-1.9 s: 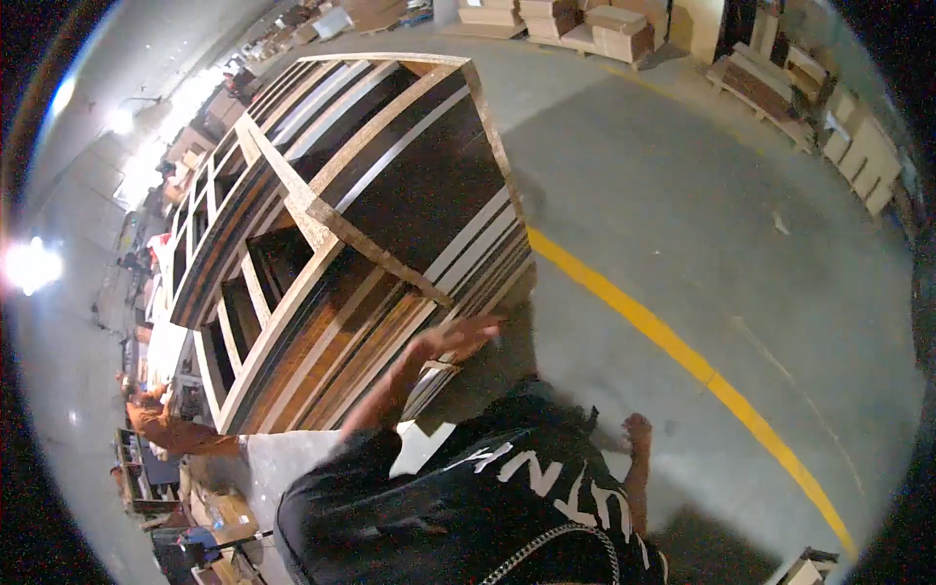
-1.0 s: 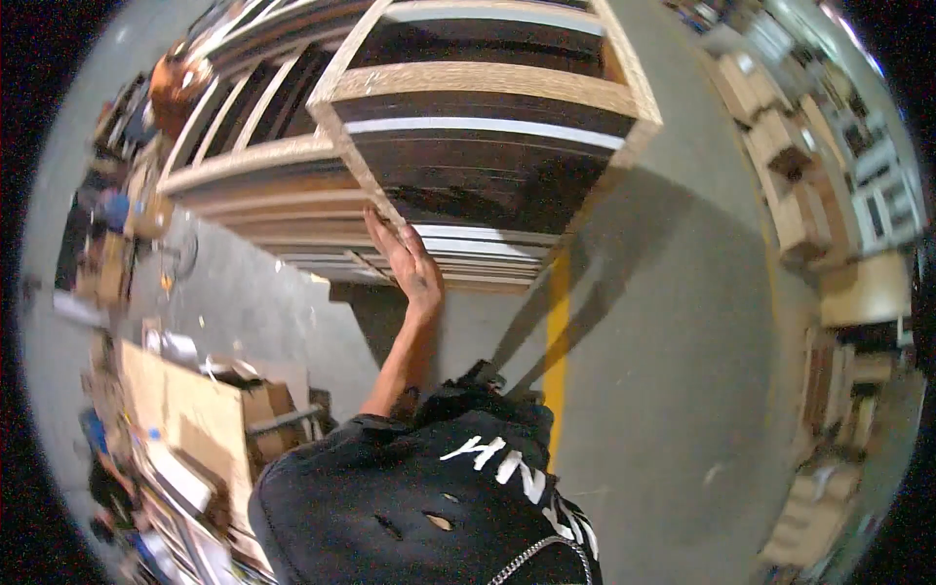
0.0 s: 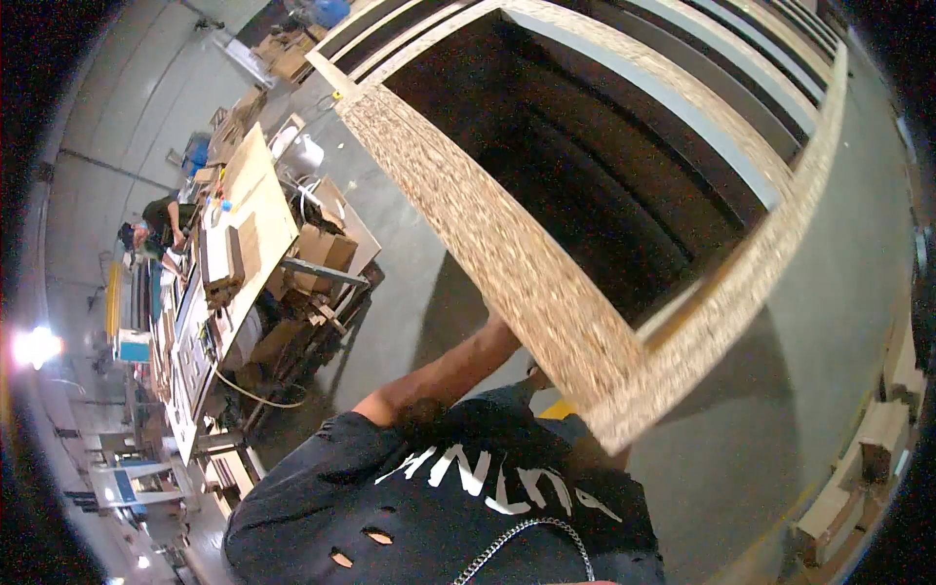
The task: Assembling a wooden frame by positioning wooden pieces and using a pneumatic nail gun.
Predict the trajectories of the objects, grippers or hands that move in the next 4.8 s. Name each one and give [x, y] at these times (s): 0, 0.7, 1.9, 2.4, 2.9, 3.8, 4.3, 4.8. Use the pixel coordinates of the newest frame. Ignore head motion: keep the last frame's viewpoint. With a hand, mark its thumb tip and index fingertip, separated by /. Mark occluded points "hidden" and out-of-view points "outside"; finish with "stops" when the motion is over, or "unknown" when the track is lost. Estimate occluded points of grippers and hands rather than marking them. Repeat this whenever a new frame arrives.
right hand: [689, 340]/[723, 312] [464, 273]/[481, 240] [657, 274]/[663, 263] [665, 284]/[670, 275] [683, 301]/[687, 294] [722, 342]/[725, 339] [624, 377]/[633, 368] [491, 322]/[470, 289]

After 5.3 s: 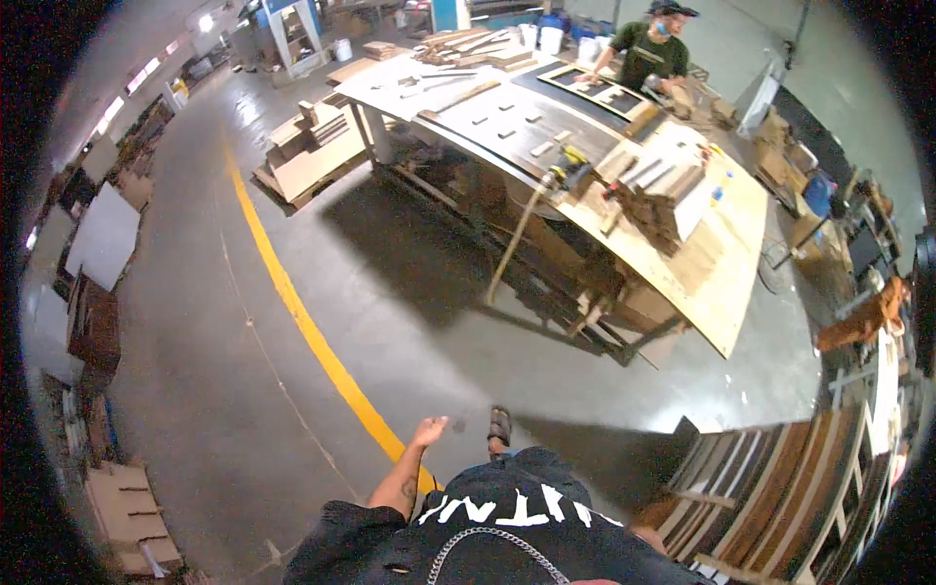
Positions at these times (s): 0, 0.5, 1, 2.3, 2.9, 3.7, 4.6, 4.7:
short particleboard strip: hidden hidden hidden [564, 136] [561, 123] [553, 116] [532, 122] [532, 122]
short particleboard strip: hidden hidden hidden [588, 117] [577, 137] [564, 134] stops
left hand: [444, 416]/[441, 426] [394, 383]/[397, 393] [359, 202]/[358, 213] [484, 100]/[482, 110] [452, 91]/[449, 98] [455, 92]/[451, 99] [448, 96]/[442, 102] [448, 97]/[442, 104]
right hand: [634, 541]/[630, 534] [532, 263]/[536, 266] [688, 241]/[710, 256] [563, 129]/[567, 133] [547, 146]/[562, 157] [532, 127]/[546, 128] [552, 139]/[566, 143] [551, 141]/[564, 146]

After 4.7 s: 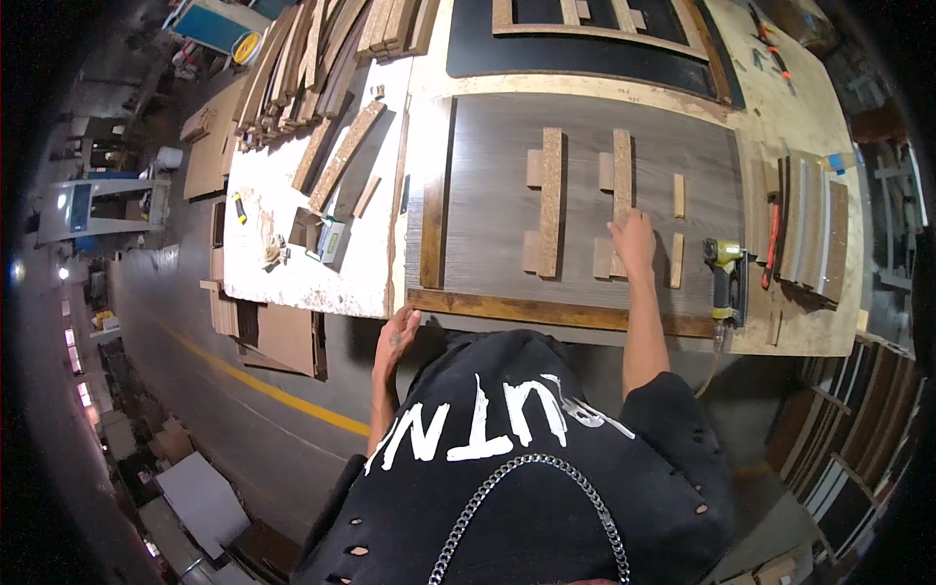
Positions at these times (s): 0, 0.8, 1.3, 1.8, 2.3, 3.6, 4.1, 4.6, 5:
wide particleboard strip: [347, 161] [347, 161] [347, 161] [347, 161] [363, 156] [463, 199] [468, 204] [471, 202] [455, 205]
short particleboard strip: [344, 155] [344, 155] [344, 155] [344, 155] [359, 153] [298, 205] [296, 215] [345, 210] [514, 248]
left hand: [419, 312]/[410, 307] [423, 318]/[416, 312] [428, 314]/[423, 308] [347, 201]/[330, 192] [365, 197]/[370, 195] [311, 227]/[328, 219] [308, 244]/[327, 233] [353, 244]/[371, 241] [504, 303]/[486, 286]
right hand: [611, 226]/[632, 214] [606, 233]/[629, 222] [550, 259]/[563, 242] [552, 260]/[566, 252] [412, 268]/[433, 256] [466, 243]/[490, 217] [470, 249]/[488, 222] [469, 248]/[498, 213] [499, 268]/[523, 239]

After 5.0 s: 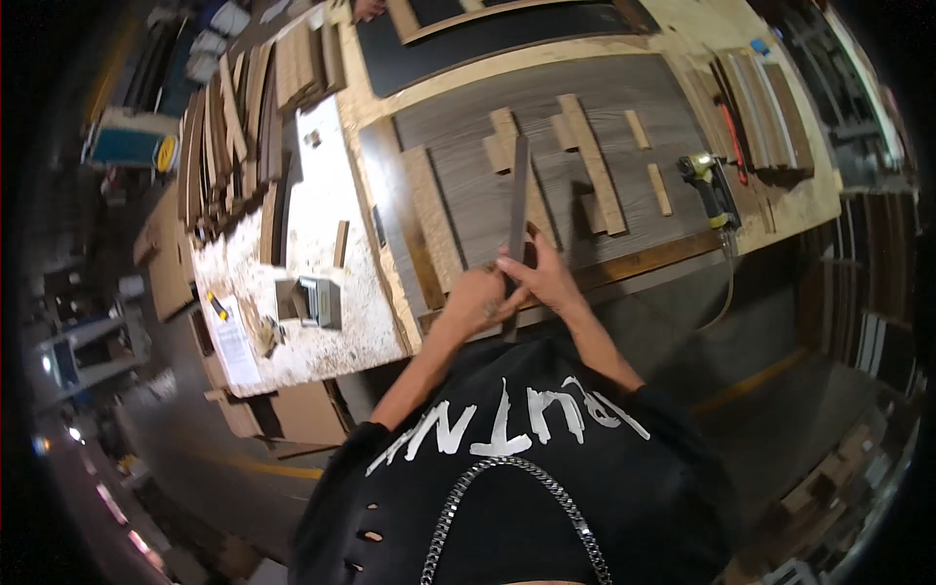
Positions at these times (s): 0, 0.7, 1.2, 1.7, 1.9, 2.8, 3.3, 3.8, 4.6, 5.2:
short particleboard strip: [516, 234] [661, 149] stops
left hand: [524, 292]/[498, 284] [518, 277]/[502, 277] [487, 292]/[473, 295] [486, 295]/[475, 299] [486, 287]/[475, 289] [491, 298]/[478, 296] [488, 287]/[476, 290] [486, 281]/[482, 285] [482, 252]/[480, 258] [487, 262]/[482, 268]
right hand: [509, 259]/[517, 225] [660, 178]/[677, 158] [663, 178]/[674, 160] [668, 206]/[681, 190] [665, 201]/[678, 181] [675, 219]/[673, 193] [683, 220]/[673, 194] [681, 220]/[675, 193] [666, 207]/[682, 185] [694, 193]/[713, 178]

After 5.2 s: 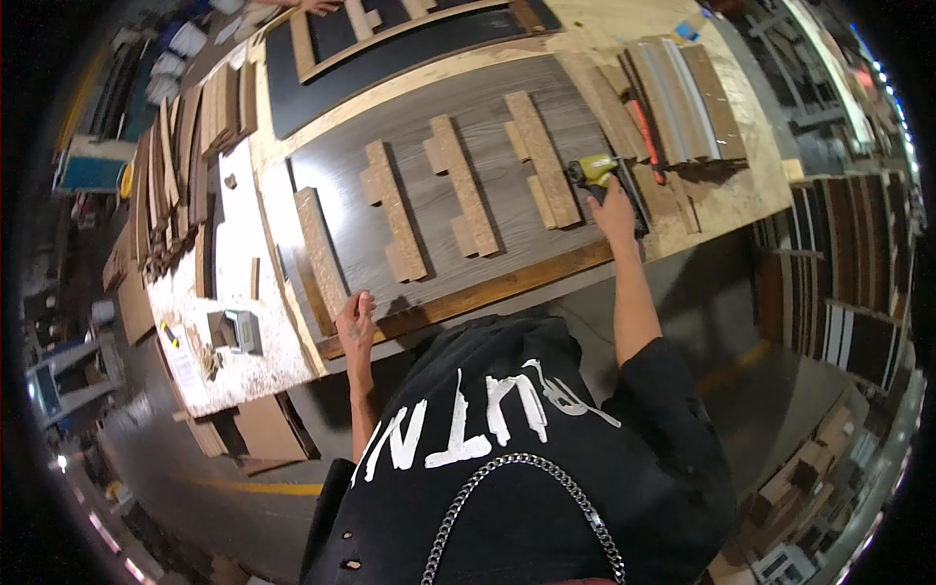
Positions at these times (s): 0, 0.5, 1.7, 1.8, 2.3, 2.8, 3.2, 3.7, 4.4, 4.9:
yellow-green pneumatic nail gun: [607, 190] [645, 215] [653, 214] stops
long particleboard strip: hidden hidden hidden hidden hidden [206, 156] [209, 151] [201, 257] [259, 281] [258, 297]
long particleboard strip: hidden hidden hidden hidden hidden [199, 162] [202, 157] [195, 262] [250, 294] [248, 309]
left hand: [364, 292]/[367, 296] [354, 306]/[359, 310] [333, 324]/[339, 326] [314, 316]/[316, 314] [226, 261]/[214, 264] [228, 203]/[213, 214] [228, 203]/[219, 211] [241, 314]/[238, 322] [188, 310]/[193, 292] [50, 305]/[54, 292]
right hand: [590, 197]/[614, 179] [633, 223]/[649, 204] [507, 220]/[509, 210] [496, 230]/[498, 222] [445, 309]/[449, 299] [464, 334]/[473, 327] [455, 337]/[464, 331] [336, 302]/[347, 287] [309, 343]/[315, 329] [336, 392]/[336, 371]

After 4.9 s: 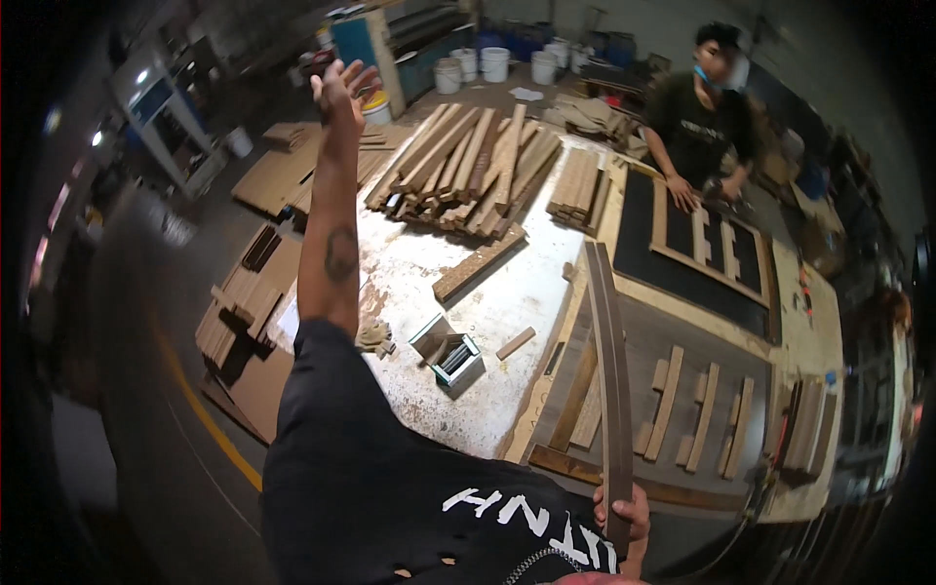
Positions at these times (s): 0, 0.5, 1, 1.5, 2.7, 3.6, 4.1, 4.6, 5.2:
long particleboard strip: [619, 392] [583, 354] [632, 380] [621, 359] [646, 351] [658, 476] stops
long particleboard strip: [605, 392] [559, 338] [439, 346] [436, 349] [440, 354] [583, 419] [602, 430] [605, 425] [595, 443]
left hand: [354, 67]/[356, 69] [549, 307]/[573, 328] [416, 280]/[440, 278] [418, 299]/[436, 294] [425, 312]/[441, 307] [577, 393]/[578, 389] [591, 406]/[589, 399] [594, 402]/[587, 395] [581, 417]/[580, 409]
right hand: [620, 503]/[605, 485] [577, 475]/[580, 454] [608, 447]/[628, 433] [605, 409]/[619, 406] [637, 403]/[641, 406] [681, 496]/[690, 484] [685, 497]/[691, 484] [689, 491]/[692, 478] [698, 490]/[701, 476]

